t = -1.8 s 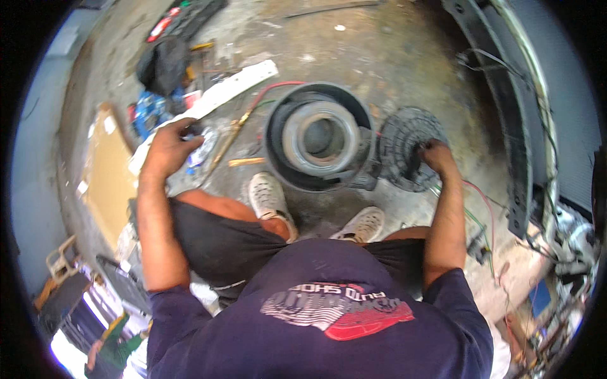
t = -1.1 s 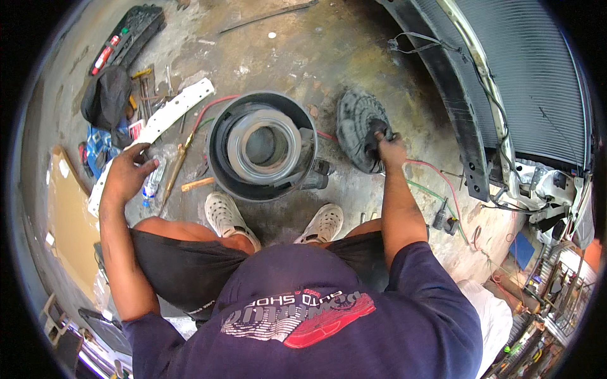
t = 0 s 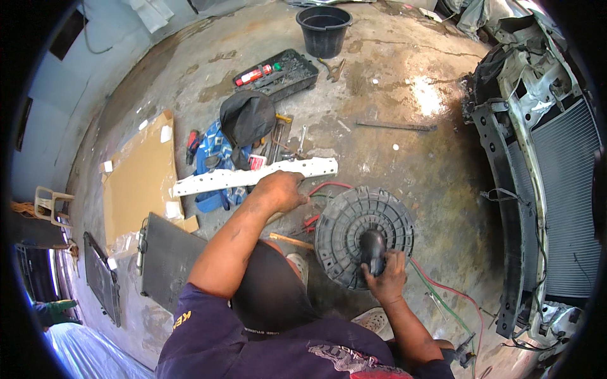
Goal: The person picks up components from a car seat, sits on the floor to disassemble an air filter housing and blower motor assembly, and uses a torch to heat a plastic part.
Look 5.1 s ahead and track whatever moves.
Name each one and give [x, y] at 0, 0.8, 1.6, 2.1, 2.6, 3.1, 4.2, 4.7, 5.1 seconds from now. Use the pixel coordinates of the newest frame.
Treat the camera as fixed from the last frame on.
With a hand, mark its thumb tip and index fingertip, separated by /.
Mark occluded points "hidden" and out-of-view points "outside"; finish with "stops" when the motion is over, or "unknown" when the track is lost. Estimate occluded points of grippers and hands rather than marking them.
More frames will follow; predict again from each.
black cap: [248, 117] [202, 130] [215, 125] stops
black perforated plastic tray: [277, 78] [277, 78] [283, 99] [282, 129] stops
red and white sealant tube: [252, 76] [252, 76] [252, 76] [252, 76] [252, 76] [252, 76] [268, 90] [276, 89] [281, 112]
dark grey plastic fragment: hidden [265, 79] [265, 79] [265, 79] [285, 122] [268, 130] [277, 141] stops
left hand: [306, 202]/[300, 179] [239, 130]/[230, 126] [264, 138]/[262, 132] [248, 168]/[246, 160] [271, 132]/[276, 117] [250, 141]/[257, 126] [264, 103]/[265, 86] [270, 100]/[276, 82] [269, 139]/[265, 133]
right hand: [367, 267]/[385, 255] [366, 282]/[391, 253] stops

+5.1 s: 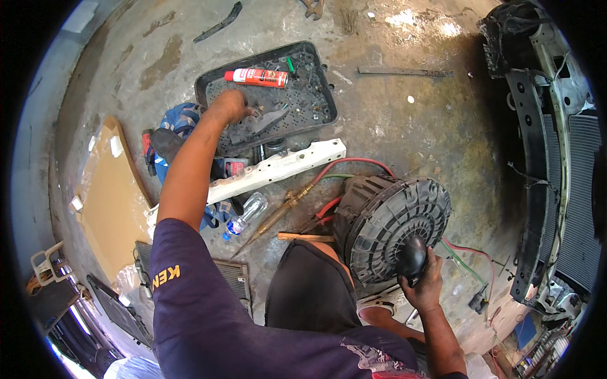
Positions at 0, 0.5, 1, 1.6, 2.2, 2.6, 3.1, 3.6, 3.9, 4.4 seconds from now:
dark grey plastic fragment: [268, 119] [240, 83] [229, 109] [254, 114] stops
left hand: [248, 114]/[241, 107] [216, 78]/[219, 71] [217, 95]/[219, 90] [240, 102]/[240, 82] [316, 189]/[313, 170] [344, 208]/[343, 201] [353, 224]/[350, 203] [358, 242]/[347, 204] [357, 238]/[347, 202] [350, 226]/[351, 209]

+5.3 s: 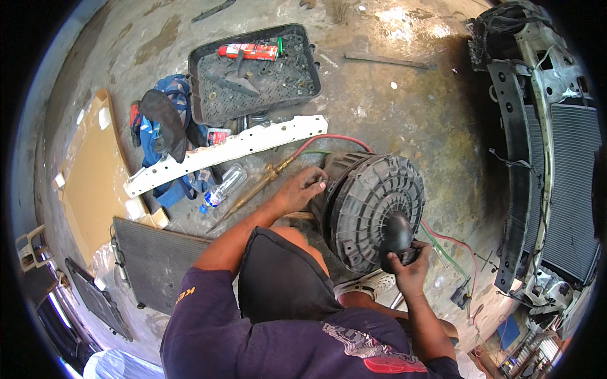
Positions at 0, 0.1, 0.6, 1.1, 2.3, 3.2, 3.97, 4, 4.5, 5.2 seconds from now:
round ribbed air filter housing lid: [379, 213] [387, 216] [452, 212] [466, 212] [477, 222] [484, 223] [482, 199] [482, 196] [472, 181] [489, 191]
black cylindrical air filter housing: [339, 192] [339, 192] [369, 206] [372, 207] [366, 206] [366, 206] [366, 206] [366, 206] [371, 192] [388, 177]
cylindrical mesh air filter: hidden hidden [377, 212] [377, 212] [469, 224] [420, 245] [453, 281] stops
small silver wrench: hidden hidden hidden hidden [459, 255] [465, 270] [465, 255] [466, 254] [463, 239] [471, 248]
left hand: [324, 187]/[324, 178] [324, 189]/[322, 178] [330, 194]/[325, 174] [322, 197]/[314, 169] [415, 232]/[447, 166] [344, 225]/[352, 221] [349, 251]/[365, 241] [348, 250]/[362, 240] [344, 241]/[350, 232] [378, 227]/[377, 211]
right hand: [392, 255]/[414, 245] [406, 255]/[426, 247] [463, 249]/[462, 234] [473, 248]/[468, 235] [494, 239]/[490, 227] [493, 244]/[488, 238] [494, 226]/[490, 220] [494, 224]/[490, 219] [490, 208]/[485, 203] [499, 218]/[495, 211]

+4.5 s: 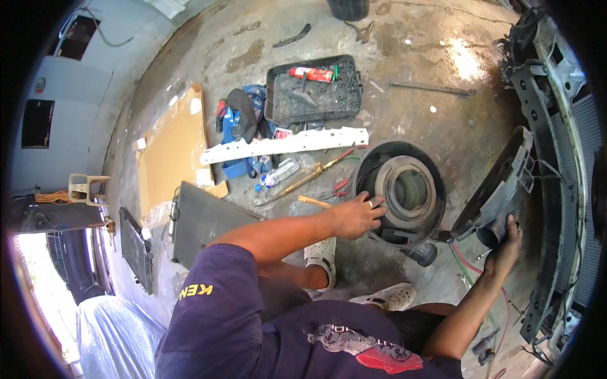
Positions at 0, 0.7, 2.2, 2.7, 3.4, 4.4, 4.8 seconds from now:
round ribbed air filter housing lid: [495, 189] [512, 199] [501, 199] [487, 196] [485, 202] [481, 205] [475, 208]
black cylindrical air filter housing: [398, 194] [415, 182] [337, 182] [334, 182] [339, 181] [344, 183] [330, 177]
small silver wrench: [484, 254] [491, 265] [484, 263] [481, 256] [482, 257] [484, 265] [486, 268]
left hand: [363, 229]/[370, 224] [395, 222]/[397, 208] [310, 133]/[318, 147] [303, 134]/[313, 147] [314, 131]/[321, 143] [321, 132]/[323, 147] [297, 126]/[304, 140]
right hand: [512, 216]/[513, 218] [522, 229]/[521, 226] [513, 227]/[514, 226] [508, 220]/[506, 221] [509, 220]/[506, 223] [510, 224]/[508, 227] [514, 233]/[513, 233]

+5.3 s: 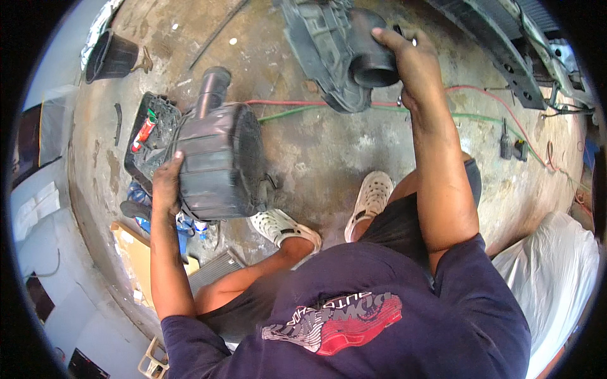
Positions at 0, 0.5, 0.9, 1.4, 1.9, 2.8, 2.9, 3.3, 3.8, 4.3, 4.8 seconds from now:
round ribbed air filter housing lid: [330, 52] [319, 58] [313, 90] [286, 90] [271, 131] [267, 134] stops
black cylindrical air filter housing: [220, 161] [250, 134] [263, 147] [256, 151] [256, 165] [262, 156] stops
small silver wrench: hidden hidden hidden hidden hidden [238, 305] [248, 284] [345, 88] outside hidden hidden
left hand: [180, 152]/[190, 157] [287, 165]/[283, 164] [302, 184]/[300, 179] [202, 154]/[189, 151] [230, 159]/[205, 139] [232, 359]/[240, 321] [198, 349]/[200, 322] [205, 296]/[226, 248] unknown
right hand: [379, 30]/[389, 33] [367, 56]/[391, 50] [344, 75]/[367, 63] [316, 99]/[345, 79] [267, 191]/[264, 166] [259, 342]/[274, 312] [333, 366]/[346, 314] [573, 259]/[570, 246] [584, 222]/[584, 219] unknown

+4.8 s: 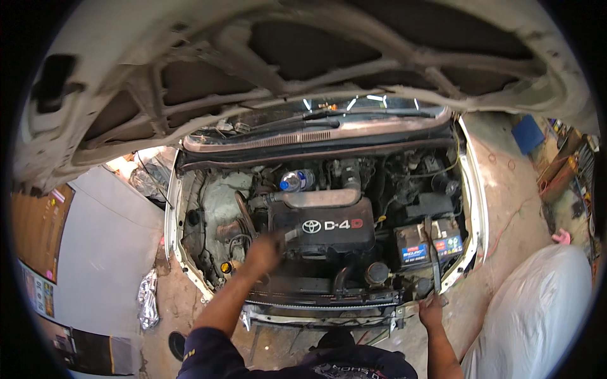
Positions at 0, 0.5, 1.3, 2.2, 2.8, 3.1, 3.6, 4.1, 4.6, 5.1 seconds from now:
small silver wrench: [289, 234] [292, 134] [284, 137] [284, 137] hidden hidden hidden hidden hidden hidden
small grey mounting bracket: hidden [245, 128] [238, 123] [233, 171] outside outside outside outside outside outside
left hand: [280, 246]/[283, 234] [285, 136]/[291, 130] [243, 121]/[238, 120] [219, 172]/[229, 161] outside outside outside outside outside outside
right hand: [419, 304]/[436, 291] [416, 311]/[439, 298] [421, 317]/[444, 301] [420, 305]/[442, 293] outside outside outside outside outside outside

